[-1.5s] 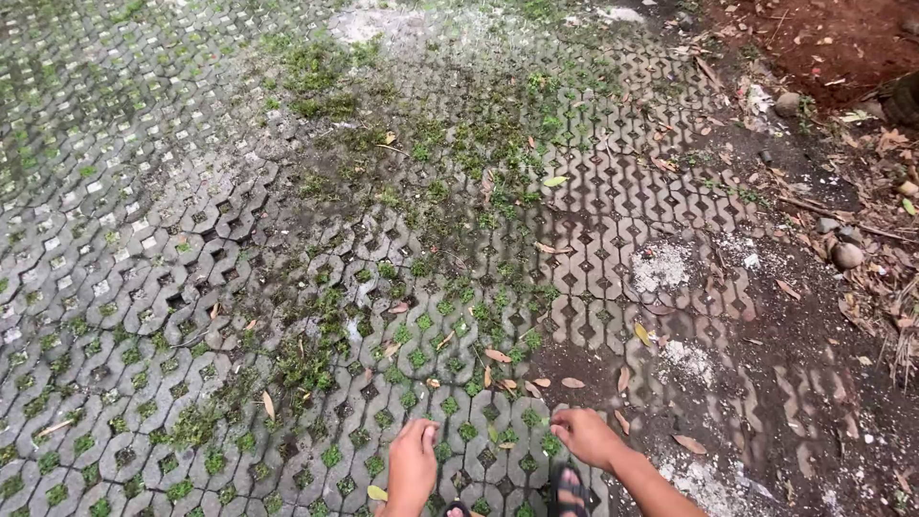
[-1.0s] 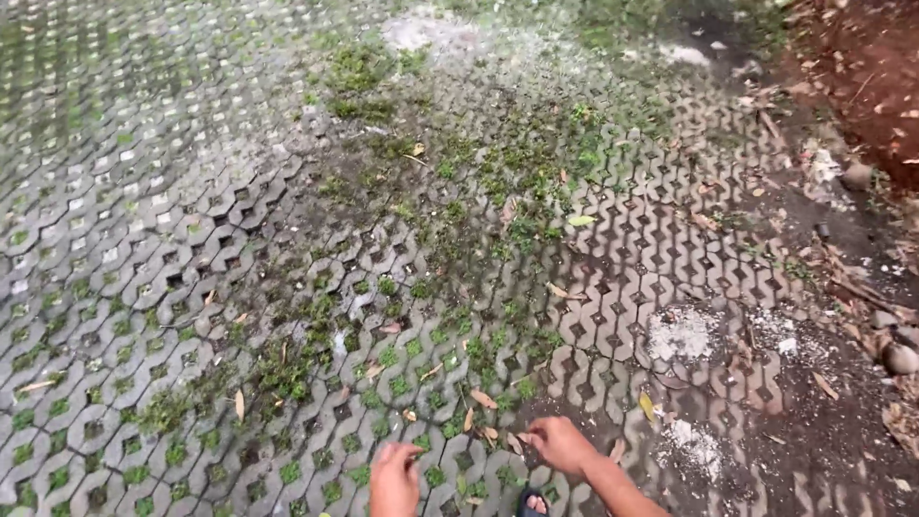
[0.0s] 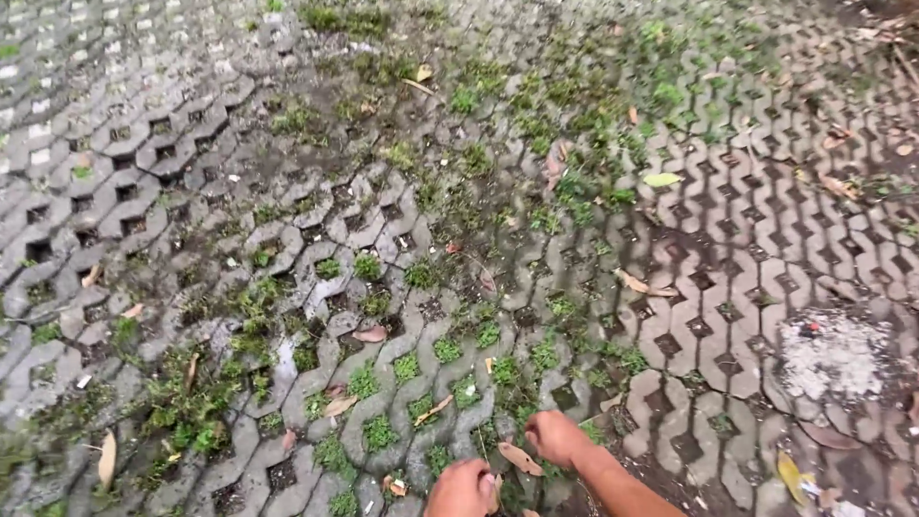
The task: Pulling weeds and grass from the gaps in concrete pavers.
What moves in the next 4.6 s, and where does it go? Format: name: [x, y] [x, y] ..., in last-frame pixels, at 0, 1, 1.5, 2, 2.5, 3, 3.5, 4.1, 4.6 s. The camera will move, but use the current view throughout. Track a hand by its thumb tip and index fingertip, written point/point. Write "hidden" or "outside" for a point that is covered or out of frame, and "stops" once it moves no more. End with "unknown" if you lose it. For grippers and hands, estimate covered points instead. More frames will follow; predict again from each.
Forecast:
small green weed tuft: [447, 349] [447, 349] [447, 349] [447, 349] [447, 349] [447, 349] [447, 349] [447, 349] [459, 303]
left hand: [488, 474]/[487, 468] [483, 406]/[485, 381] [481, 414]/[483, 392] [482, 415]/[488, 392] [484, 411]/[487, 386] [443, 357]/[449, 335] [429, 367]/[438, 346] stops
right hand: [532, 436]/[528, 432] [519, 324]/[519, 316] [496, 309]/[501, 292] [544, 250]/[544, 247] [515, 256]/[521, 242] [522, 253]/[518, 242] [507, 278]/[502, 276] [491, 263]/[492, 260] [467, 309]/[464, 297]

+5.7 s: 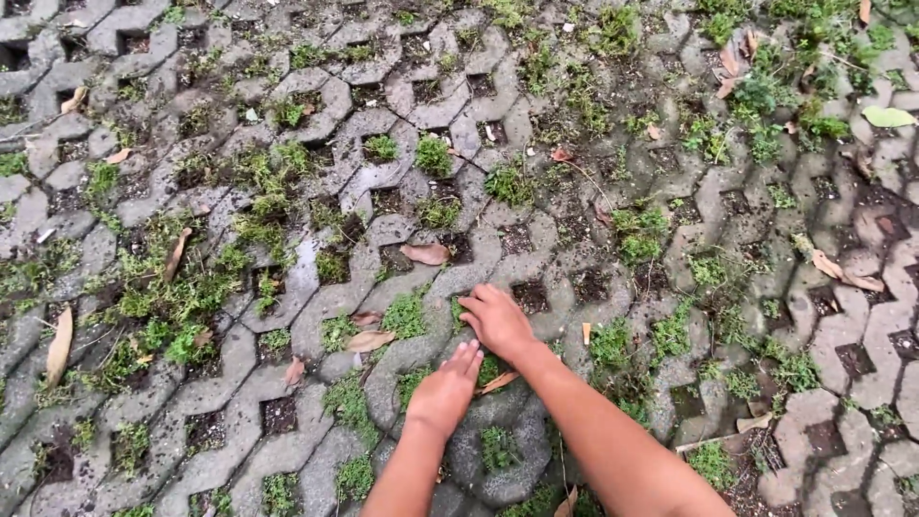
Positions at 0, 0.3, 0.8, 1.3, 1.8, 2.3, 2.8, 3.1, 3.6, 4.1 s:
square green weed tuft: [462, 312] [480, 297] hidden hidden hidden hidden hidden hidden hidden hidden
leafy green weed clump: [405, 314] [405, 314] [405, 314] [405, 314] [405, 314] [405, 314] [405, 314] [404, 318] [440, 221] [447, 223]
left hand: [462, 379]/[475, 351] [456, 382]/[475, 352] [461, 380]/[475, 351] [461, 381]/[477, 350] [461, 378]/[477, 350] [456, 379]/[476, 351] [403, 331]/[400, 291] [401, 314]/[399, 310] [407, 303]/[417, 268] [408, 319]/[411, 317]
right hand: [463, 318]/[461, 300] [490, 285]/[486, 281] [475, 309]/[480, 303] [462, 333]/[463, 323] [473, 304]/[477, 288] [532, 260]/[534, 265] [478, 364]/[483, 352] [495, 387]/[501, 377] [494, 392]/[499, 374] [506, 417]/[511, 405]

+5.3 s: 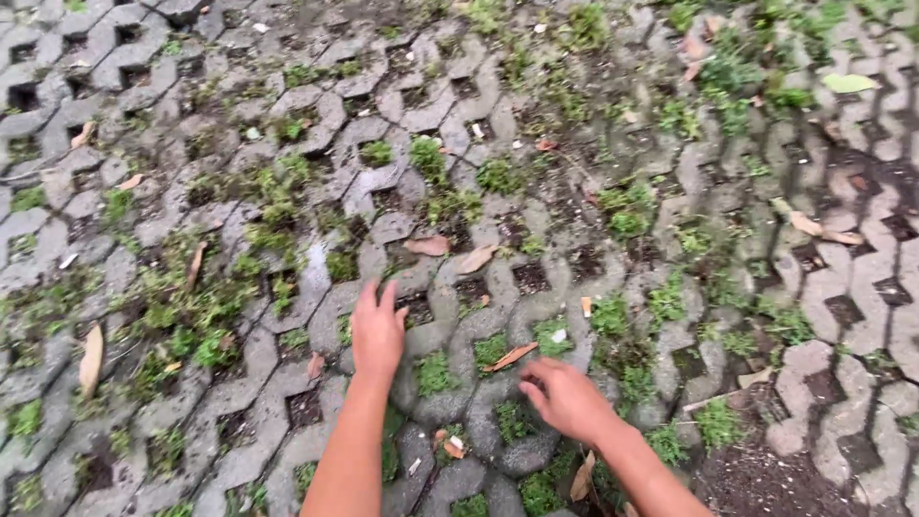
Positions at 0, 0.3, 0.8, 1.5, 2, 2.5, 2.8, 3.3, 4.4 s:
small reddish-brown leaf: [377, 309] [377, 309] [393, 283] stops
small yellow-green weed tuft: [345, 330] [359, 307] [384, 265] hidden hidden hidden hidden hidden hidden
left hand: [409, 314]/[396, 282] [379, 329]/[365, 303] [382, 265]/[386, 254] [360, 321]/[354, 317] [279, 286]/[270, 261] [256, 309]/[230, 297] [318, 337]/[295, 327] [245, 308]/[258, 309] [364, 366]/[347, 348]
right hand: [524, 389]/[527, 380] [521, 395]/[526, 386] [522, 391]/[529, 382] [512, 397]/[519, 388] [506, 396]/[512, 387] [506, 394]/[511, 385] [505, 394]/[510, 382] [508, 396]/[515, 387] [500, 398]/[504, 387]

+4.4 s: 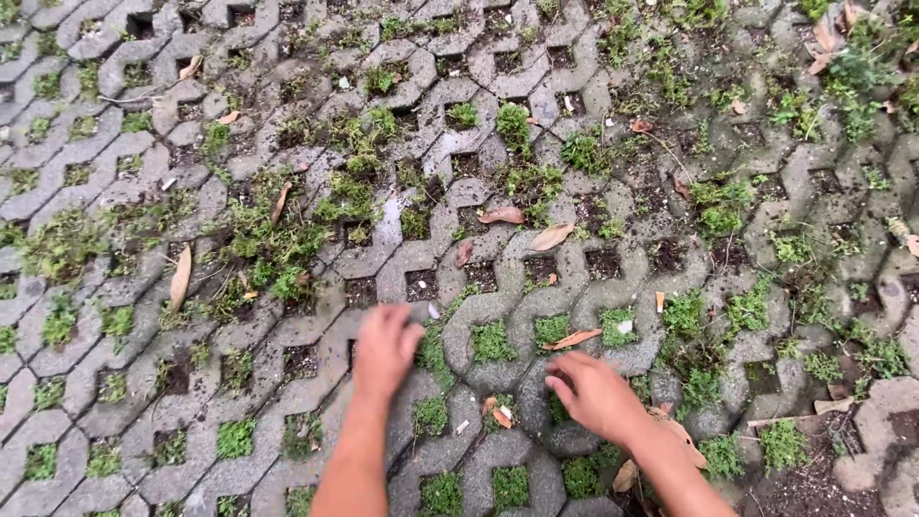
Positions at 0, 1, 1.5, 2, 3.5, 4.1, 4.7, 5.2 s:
narrow orange dry leaf: [572, 339] [572, 339] [572, 339] [572, 339] [572, 339] [548, 343] [647, 277] [681, 286]
long green weed mat: [432, 353] [388, 294] [384, 290] [392, 284] stops
left hand: [419, 329]/[405, 310] [396, 316]/[394, 301] [400, 314]/[401, 315] [451, 292]/[453, 292] [450, 263]/[449, 260] [492, 347]/[498, 332] [453, 288]/[452, 283] [487, 336]/[490, 316]
right hand: [551, 380]/[556, 370] [569, 393]/[572, 381] [576, 395]/[581, 385] [586, 396]/[592, 384] [574, 345]/[577, 333] [550, 340]/[540, 320] [642, 276]/[639, 276] [558, 340]/[568, 305]

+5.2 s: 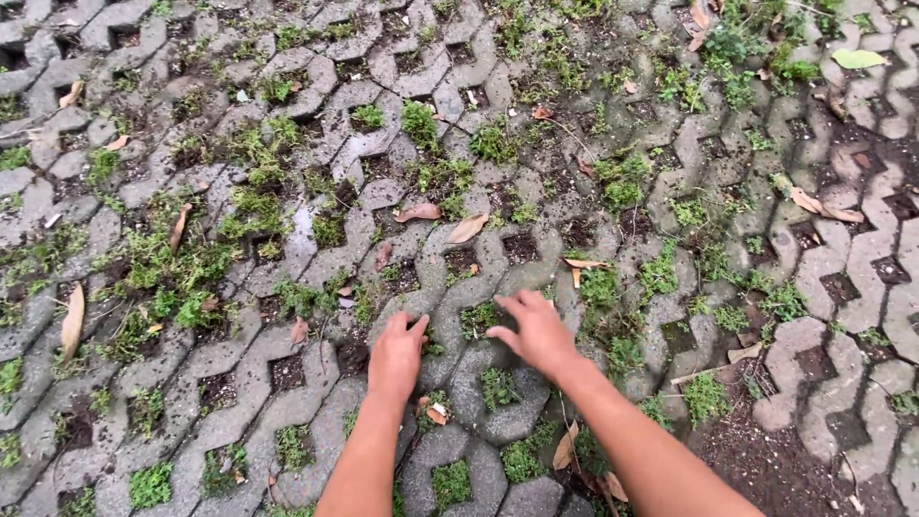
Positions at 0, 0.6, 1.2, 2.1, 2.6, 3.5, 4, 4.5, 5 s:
left hand: [424, 339]/[425, 318] [370, 326]/[365, 311] [407, 314]/[408, 313] [452, 342]/[447, 323] [451, 295]/[454, 276] [470, 277]/[460, 274] [460, 319]/[462, 301] [478, 323]/[479, 323] [461, 316]/[453, 303]
right hand: [491, 334]/[498, 298] [531, 261]/[528, 264] [485, 322]/[482, 309] [482, 328]/[484, 309] [524, 294]/[525, 292] [534, 319]/[535, 315] [505, 311]/[505, 313] [566, 317]/[568, 304] [562, 293]/[566, 295]

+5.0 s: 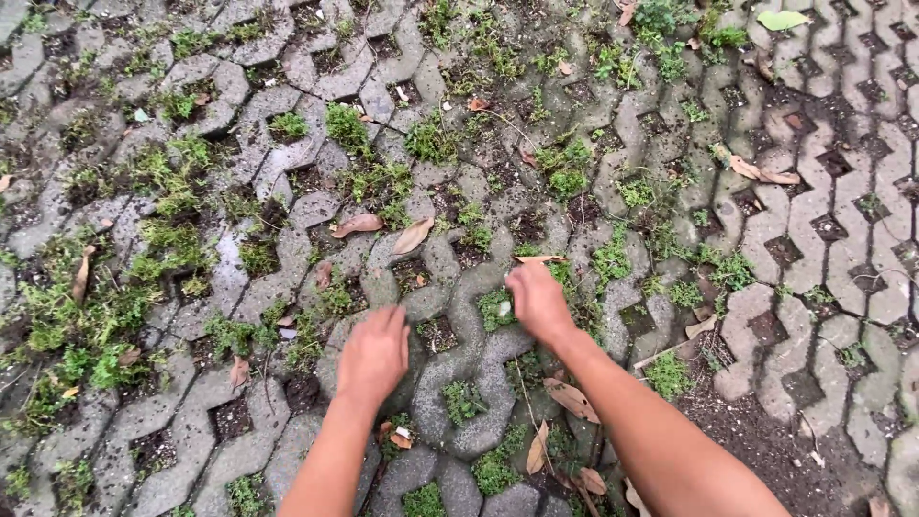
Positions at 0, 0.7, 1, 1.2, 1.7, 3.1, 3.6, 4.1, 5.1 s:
low green weed tuft: [495, 309] [495, 309] [487, 309] [485, 310] [482, 312] [525, 258] stops
small white chip: [504, 307] [489, 262] [482, 258] stops
left hand: [405, 326]/[396, 313] [391, 370]/[395, 322] [393, 365]/[395, 322] stops
right hand: [508, 289]/[511, 290] [529, 261]/[528, 261] [478, 331]/[476, 303] [481, 318]/[487, 311] [484, 336]/[476, 308] [502, 321]/[496, 308] [491, 303]/[487, 295] [493, 323]/[490, 313] [482, 322]/[491, 319]

